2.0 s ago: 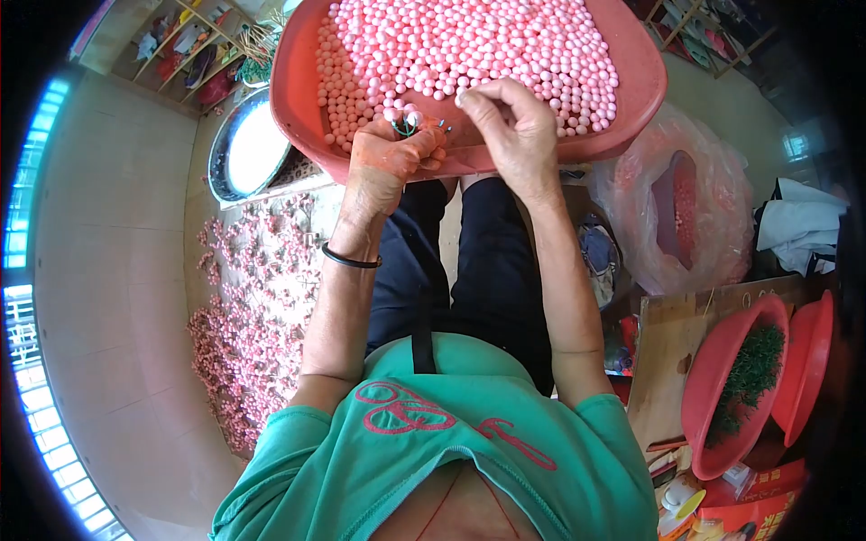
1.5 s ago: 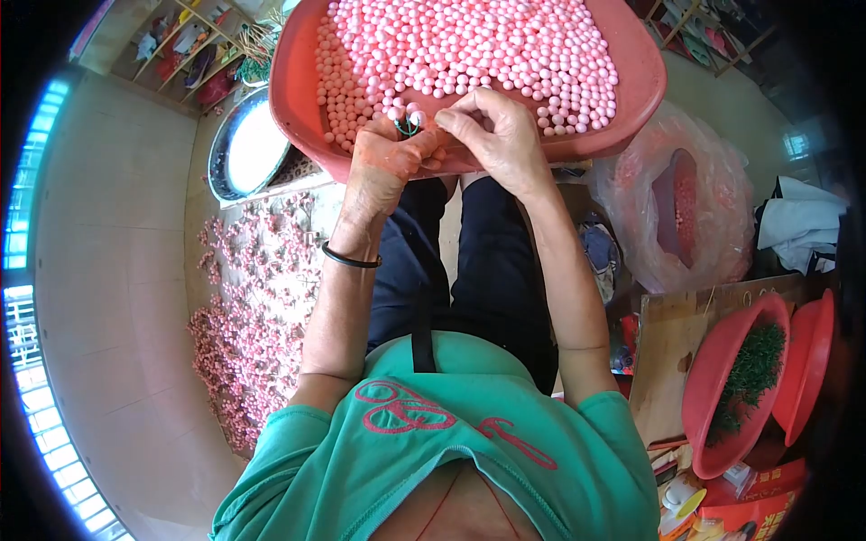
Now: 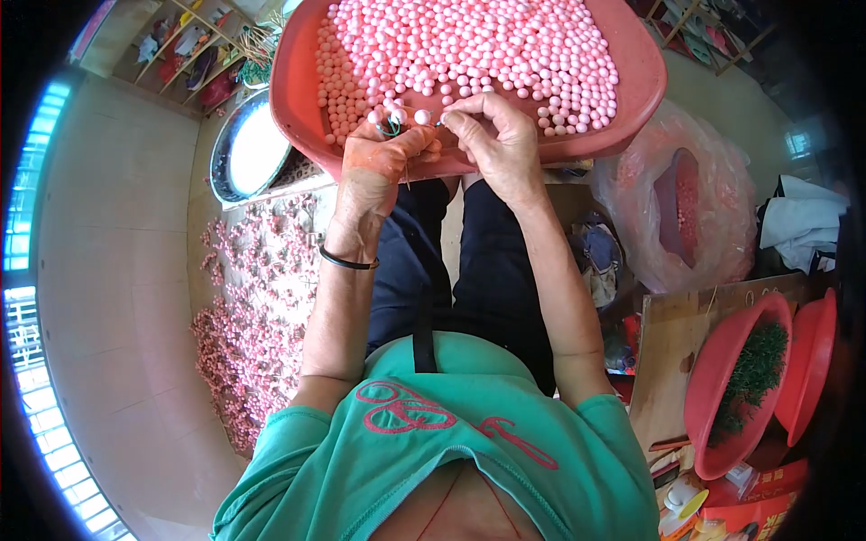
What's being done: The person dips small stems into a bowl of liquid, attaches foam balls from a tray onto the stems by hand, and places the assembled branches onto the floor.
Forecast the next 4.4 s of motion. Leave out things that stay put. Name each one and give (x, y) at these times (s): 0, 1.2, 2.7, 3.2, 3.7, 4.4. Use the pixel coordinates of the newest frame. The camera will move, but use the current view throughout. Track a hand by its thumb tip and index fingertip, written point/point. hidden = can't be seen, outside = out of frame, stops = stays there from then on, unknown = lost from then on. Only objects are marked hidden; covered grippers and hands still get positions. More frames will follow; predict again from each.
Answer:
green stem with pink foam balls: (396, 123) (392, 114) (403, 122) (405, 120) (416, 115) (422, 117)
left hand: (427, 128)/(416, 121) (414, 112)/(430, 124) (429, 120)/(434, 134) (433, 127)/(437, 127) (404, 128)/(428, 122) (424, 131)/(430, 120)
right hand: (450, 115)/(451, 115) (447, 121)/(453, 116) (444, 115)/(446, 116) (452, 107)/(450, 111) (456, 103)/(453, 110) (433, 93)/(433, 98)

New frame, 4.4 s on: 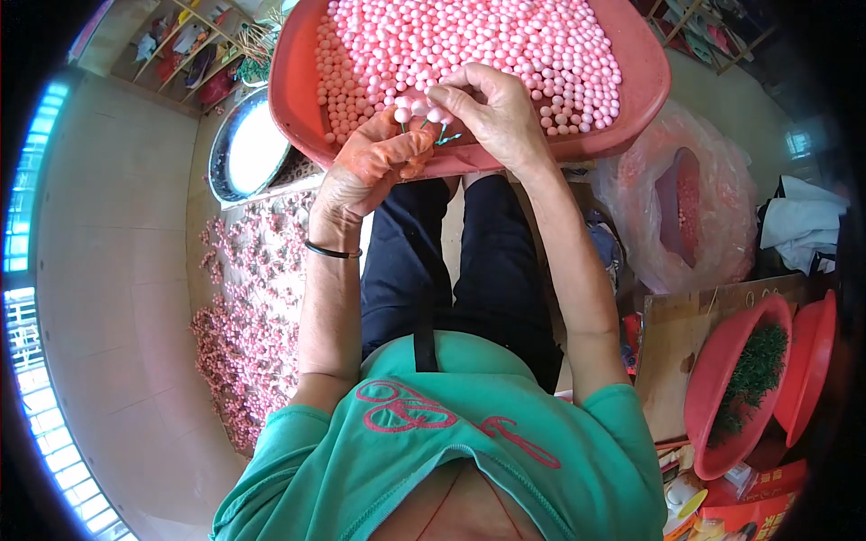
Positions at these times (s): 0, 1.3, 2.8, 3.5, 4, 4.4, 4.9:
green stem with pink foam balls: (424, 116) (398, 115) stops
pink foam ball: hidden hidden hidden hidden (462, 98) (475, 96) (446, 110)
left hand: (426, 131)/(432, 120) (416, 114)/(422, 113) (441, 123)/(438, 132) (430, 125)/(432, 119) stops
right hand: (435, 92)/(435, 97) (459, 92)/(472, 91) (449, 110)/(453, 112) (462, 88)/(474, 80) (468, 95)/(469, 98) (476, 90)/(481, 96) (446, 109)/(454, 107)

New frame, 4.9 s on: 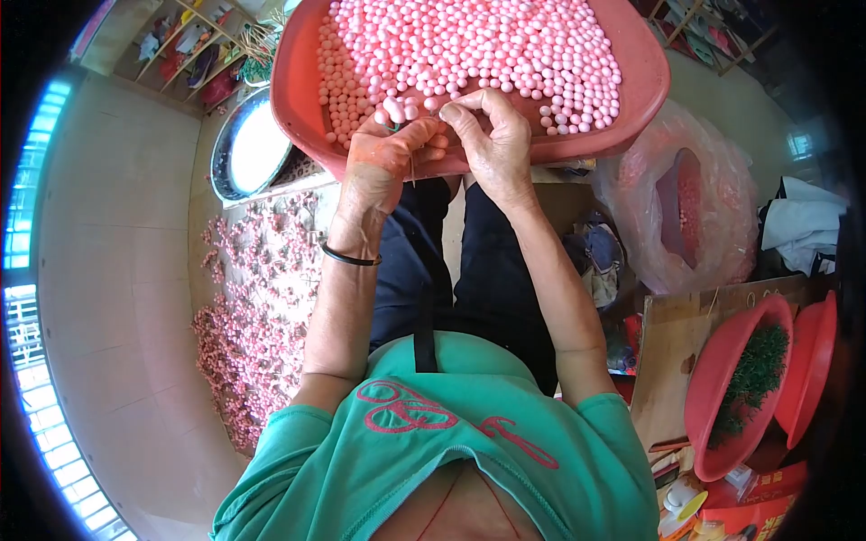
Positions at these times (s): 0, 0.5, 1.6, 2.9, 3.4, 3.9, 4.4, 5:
green stem with pink foam balls: (403, 114) (400, 110) (408, 117) (418, 122) (420, 122) (423, 122) (439, 125) (398, 174)
left hand: (432, 120)/(430, 120) (413, 110)/(425, 115) (431, 117)/(433, 122) (438, 116)/(448, 138) (442, 125)/(445, 130) (439, 118)/(445, 136) (445, 145)/(449, 120) (398, 199)/(405, 182)
right hand: (445, 108)/(453, 106) (444, 102)/(450, 102) (478, 94)/(485, 95) (453, 109)/(459, 119) (457, 106)/(461, 113) (458, 110)/(457, 117) (472, 104)/(466, 112) (464, 108)/(456, 114)

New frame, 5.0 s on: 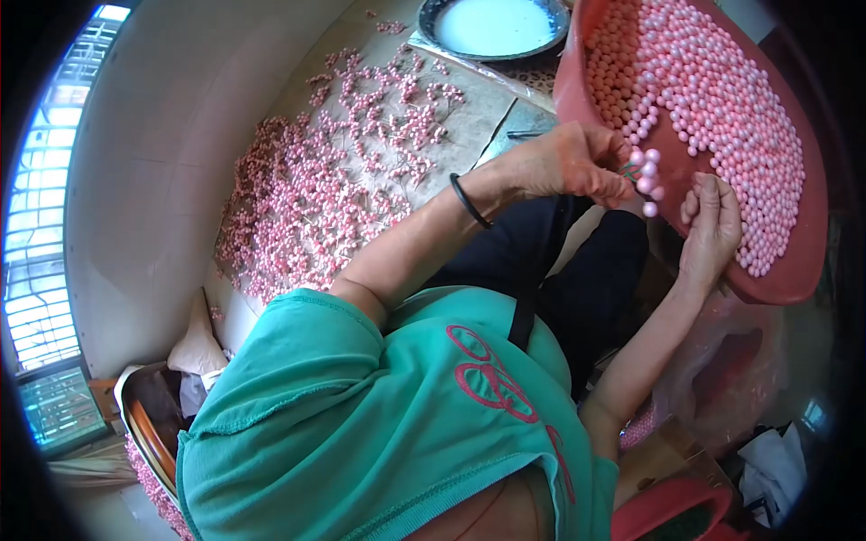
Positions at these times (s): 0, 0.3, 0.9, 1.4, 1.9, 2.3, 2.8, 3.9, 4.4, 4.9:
green stem with pink foam balls: (644, 176) (514, 159) (309, 83) hidden hidden hidden hidden hidden hidden hidden
left hand: (633, 195)/(637, 184) (507, 172)/(510, 164) (301, 83)/(292, 88) (341, 143)/(341, 138) (368, 17)/(372, 6) outside outside outside outside outside

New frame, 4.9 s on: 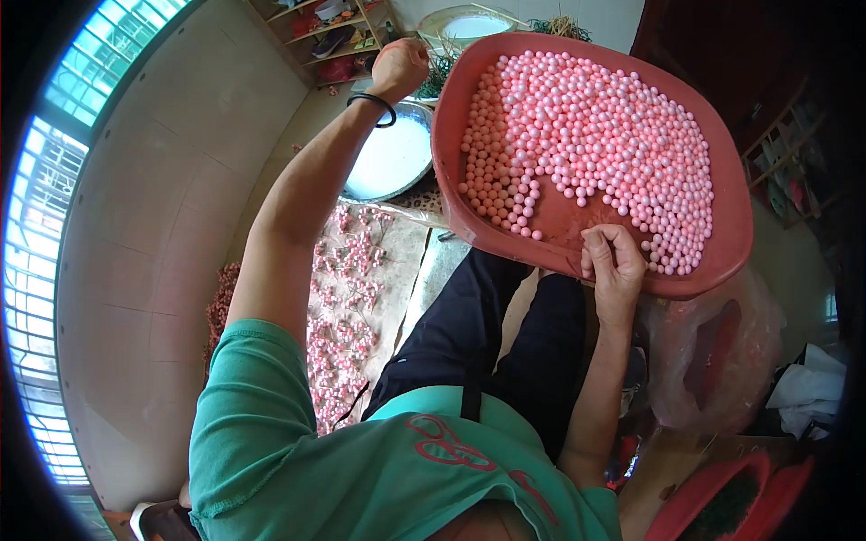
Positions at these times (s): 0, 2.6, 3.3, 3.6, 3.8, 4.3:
left hand: (425, 58)/(425, 58) (431, 68)/(431, 69) (424, 74)/(421, 71) (428, 80)/(423, 78) (436, 85)/(424, 78) (421, 88)/(434, 83)

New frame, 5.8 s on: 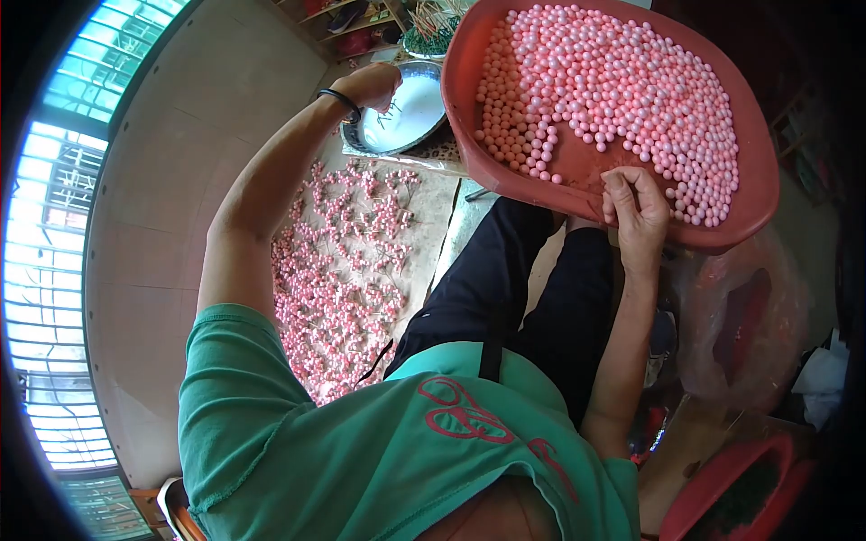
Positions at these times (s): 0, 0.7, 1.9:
left hand: (377, 110)/(388, 94) (383, 104)/(396, 94) (385, 94)/(388, 94)

